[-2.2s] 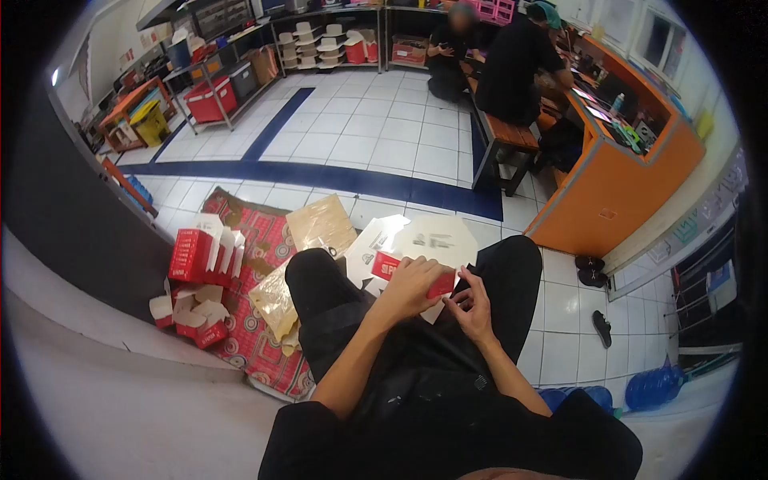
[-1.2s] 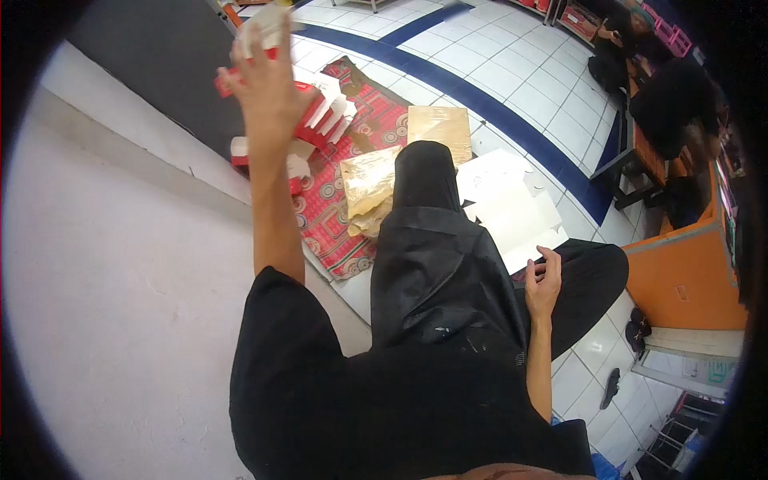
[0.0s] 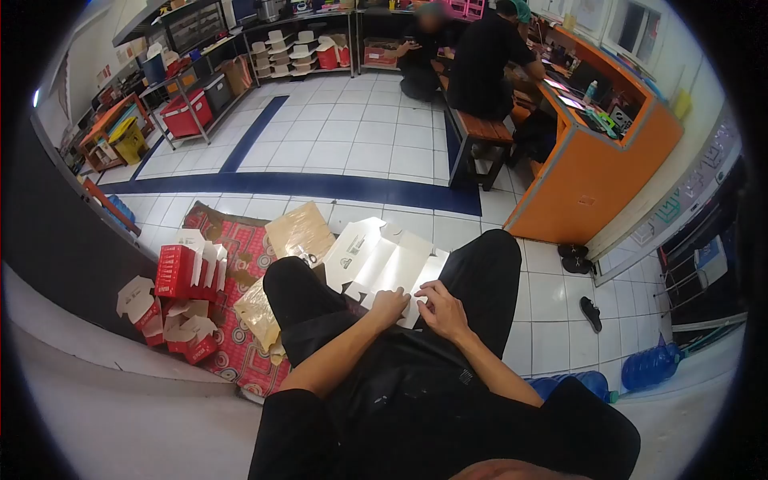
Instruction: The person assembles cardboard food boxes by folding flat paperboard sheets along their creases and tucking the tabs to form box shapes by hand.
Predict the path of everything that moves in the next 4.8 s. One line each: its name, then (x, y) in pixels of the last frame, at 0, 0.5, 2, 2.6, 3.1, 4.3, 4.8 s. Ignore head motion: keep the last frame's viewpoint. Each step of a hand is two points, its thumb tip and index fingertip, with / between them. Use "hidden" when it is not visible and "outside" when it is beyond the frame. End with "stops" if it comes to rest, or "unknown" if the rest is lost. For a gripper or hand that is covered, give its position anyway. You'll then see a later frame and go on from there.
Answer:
red and white paperboard food box: (386, 266) (387, 266) (385, 263) (396, 255) (409, 249) (438, 262) (416, 262)
left hand: (400, 317)/(402, 301) (397, 310)/(403, 300) (400, 293)/(401, 290) (399, 275)/(401, 269) (400, 268)/(404, 264) (422, 278)/(425, 264) unknown
right hand: (421, 304)/(420, 296) (420, 306)/(420, 298) (413, 311)/(415, 303) (438, 287)/(435, 281) (445, 276)/(439, 264) (426, 294)/(432, 286) (428, 299)/(431, 291)

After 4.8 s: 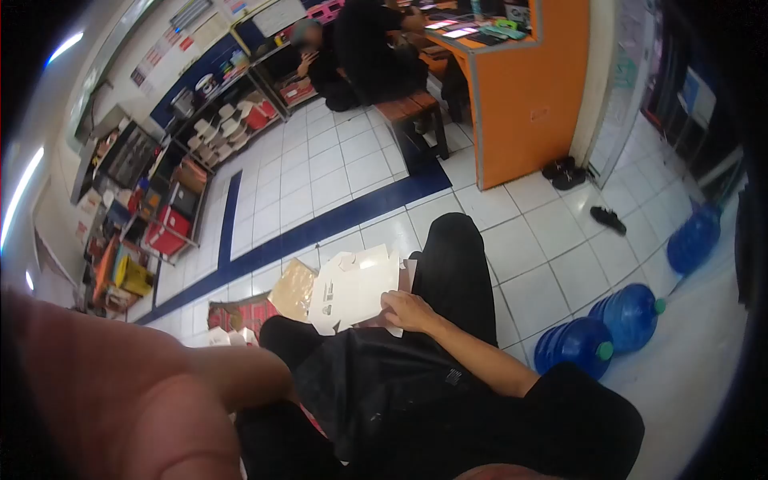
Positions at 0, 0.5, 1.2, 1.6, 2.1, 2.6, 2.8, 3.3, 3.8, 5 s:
red and white paperboard food box: (354, 290) (355, 287) (349, 294) (345, 290) (309, 244) (297, 272) (303, 270) (302, 275) (303, 269) (287, 265)
right hand: (387, 315)/(388, 306) (386, 315)/(389, 310) (384, 318)/(383, 314) (377, 320)/(376, 313) (328, 233)/(328, 231) (321, 257)/(319, 254) (322, 246)/(324, 243) (322, 262)/(321, 260) (323, 259)/(322, 254) (327, 245)/(330, 240)

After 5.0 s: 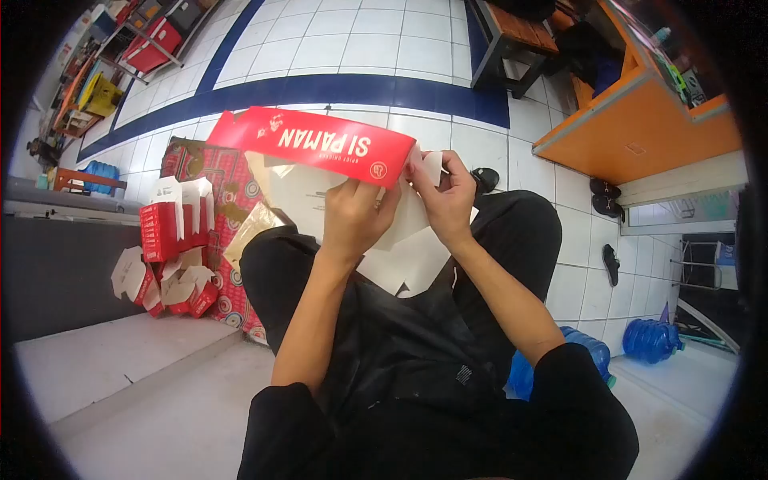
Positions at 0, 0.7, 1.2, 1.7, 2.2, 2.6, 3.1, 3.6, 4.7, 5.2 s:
red and white paperboard food box: (336, 168) (325, 172) (319, 171) (333, 161) (323, 169) (328, 159) (406, 119) (405, 241) (422, 167) (260, 161)
left hand: (397, 177)/(397, 154) (393, 168)/(387, 155) (397, 169)/(395, 157) (395, 170)/(396, 158) (413, 184)/(399, 156) (410, 179)/(402, 162) (386, 188)/(399, 168) (416, 174)/(397, 163) (438, 139)/(419, 96) (341, 135)/(334, 130)
right hand: (418, 165)/(423, 158) (414, 175)/(411, 161) (406, 181)/(407, 168) (396, 184)/(400, 147) (403, 187)/(409, 143) (400, 184)/(410, 145) (419, 167)/(432, 133) (454, 193)/(461, 159) (478, 178)/(479, 155) (349, 134)/(341, 123)

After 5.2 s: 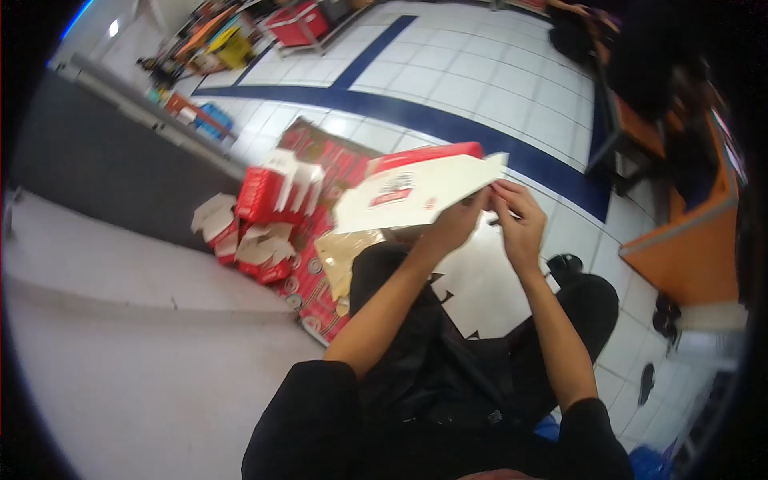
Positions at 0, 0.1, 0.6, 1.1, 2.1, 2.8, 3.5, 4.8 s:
red and white paperboard food box: (420, 190) (408, 181) (502, 201) (500, 192) (489, 209) (216, 237) (217, 249) (217, 249)
red and white paperboard food box: (486, 286) (486, 286) (486, 286) (486, 286) (486, 286) (486, 286) (489, 270) (514, 205)
left hand: (487, 194)/(479, 186) (487, 193)/(473, 167) (490, 238)/(499, 223) (490, 206)/(484, 196) (496, 215)/(495, 204) (263, 235)/(236, 206) (501, 332)/(503, 317) (529, 264)/(510, 194)
right hand: (494, 196)/(490, 184) (494, 203)/(489, 190) (529, 209)/(515, 198) (544, 204)/(537, 196) (511, 222)/(514, 202) (503, 226)/(497, 204) (533, 237)/(545, 207) (547, 224)/(548, 194)

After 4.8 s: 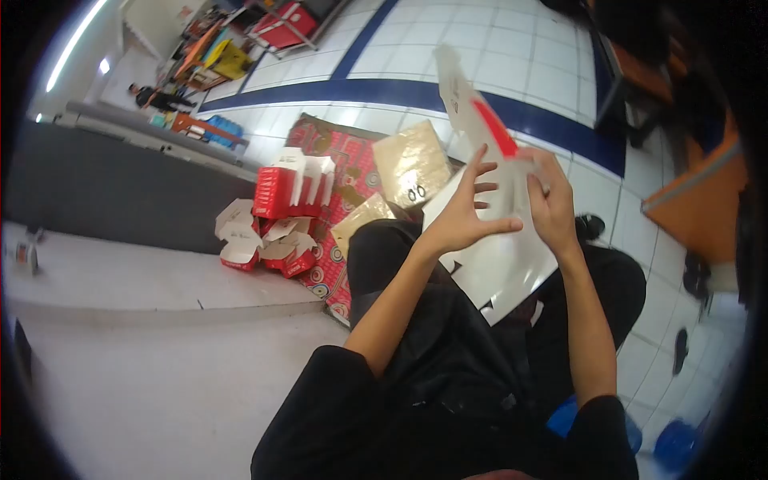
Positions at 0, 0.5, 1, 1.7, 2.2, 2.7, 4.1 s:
red and white paperboard food box: (494, 162) (388, 150) (386, 131) (411, 140) (487, 181) (452, 183) (463, 182)
left hand: (516, 222)/(487, 150) (478, 168)/(461, 152) (462, 160)/(459, 151) (486, 175)/(472, 147) (485, 194)/(497, 177) (481, 183)/(475, 169) (474, 190)/(470, 181)
right hand: (533, 176)/(527, 144) (499, 178)/(498, 163) (497, 182)/(489, 169) (500, 181)/(496, 161) (534, 154)/(525, 137) (498, 191)/(490, 166) (493, 192)/(490, 182)

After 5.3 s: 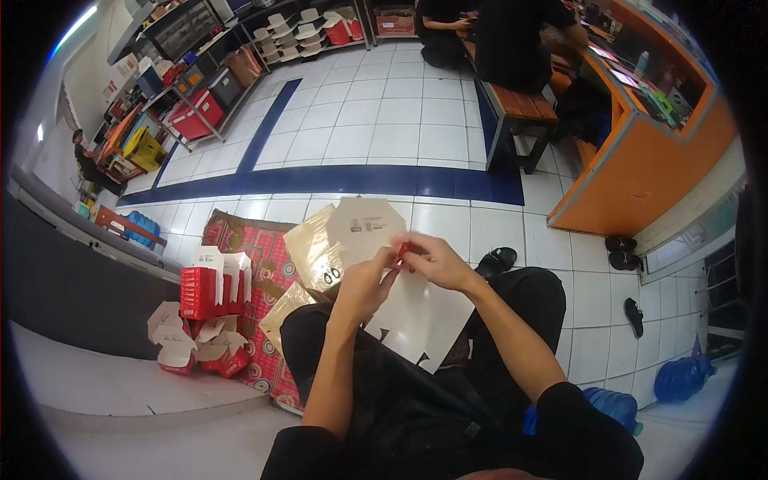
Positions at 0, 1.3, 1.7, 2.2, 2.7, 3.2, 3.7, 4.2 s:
red and white paperboard food box: (372, 242) (371, 277) (373, 270) (375, 261) (353, 223) (334, 259) stops
left hand: (396, 272)/(396, 256) (386, 286)/(390, 281) (389, 275)/(392, 275) (384, 283)/(388, 272) (381, 245)/(372, 230) (385, 263)/(386, 245) (377, 254)/(370, 242) (380, 252)/(375, 237)
right hand: (404, 256)/(395, 233) (406, 279)/(409, 268) (410, 274)/(414, 266) (406, 277)/(409, 268) (386, 272)/(399, 228) (401, 250)/(402, 249) (398, 270)/(391, 256) (399, 264)/(396, 251)

